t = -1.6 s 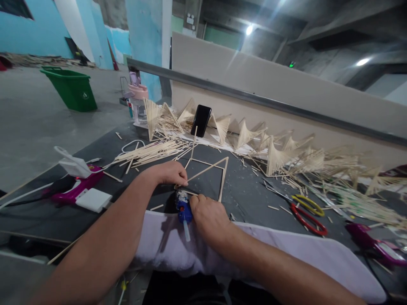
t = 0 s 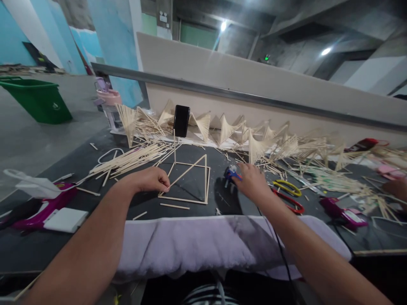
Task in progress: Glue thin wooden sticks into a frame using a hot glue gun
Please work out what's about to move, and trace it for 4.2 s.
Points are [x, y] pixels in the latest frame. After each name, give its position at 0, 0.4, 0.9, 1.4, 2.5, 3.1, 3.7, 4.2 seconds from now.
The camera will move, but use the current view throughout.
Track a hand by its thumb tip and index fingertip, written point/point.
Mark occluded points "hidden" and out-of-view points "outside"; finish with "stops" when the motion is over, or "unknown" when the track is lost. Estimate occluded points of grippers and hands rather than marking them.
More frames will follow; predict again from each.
wooden stick frame: [188, 178] [188, 174] [188, 171] [189, 173] [189, 173] [190, 170] [193, 169] [193, 168]
left hand: [166, 191]/[165, 192] [169, 190]/[167, 192] [174, 191]/[171, 192] [173, 194]/[170, 195] [166, 192]/[169, 191] [171, 194]/[168, 191] [173, 198]/[175, 190] [176, 195]/[175, 192]
right hand: [233, 177]/[236, 165] [207, 192]/[206, 186] [205, 175]/[203, 166] [206, 175]/[210, 164] [181, 178]/[180, 181] [183, 175]/[182, 177] [185, 173]/[184, 175] [182, 179]/[182, 182]

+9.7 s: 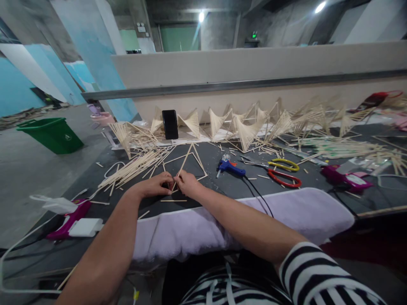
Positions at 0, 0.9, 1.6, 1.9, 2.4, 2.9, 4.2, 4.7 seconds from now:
left hand: [173, 193]/[171, 192] [172, 193]/[171, 191] [172, 193]/[171, 193] [173, 193]/[171, 193] [166, 183]/[168, 184] [174, 176]/[181, 163] [151, 156]/[157, 164] [160, 184]/[162, 183]

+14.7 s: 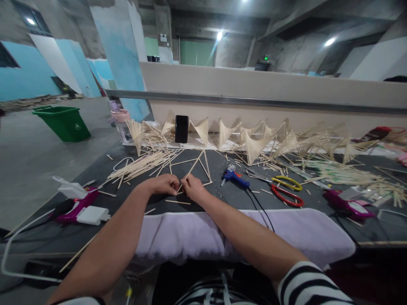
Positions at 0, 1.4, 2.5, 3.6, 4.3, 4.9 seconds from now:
short wooden stick: [178, 202] [178, 202] [178, 202] [178, 202] [178, 202] [191, 198]
left hand: [176, 194]/[175, 193] [169, 176]/[170, 176] [174, 166]/[172, 168] [168, 182]/[174, 174] [172, 183]/[172, 182] [139, 168]/[140, 168]
right hand: [182, 181]/[182, 182] [190, 190]/[189, 184] [211, 183]/[212, 186] [217, 177]/[214, 175] [210, 182]/[208, 179] [193, 205]/[199, 204]

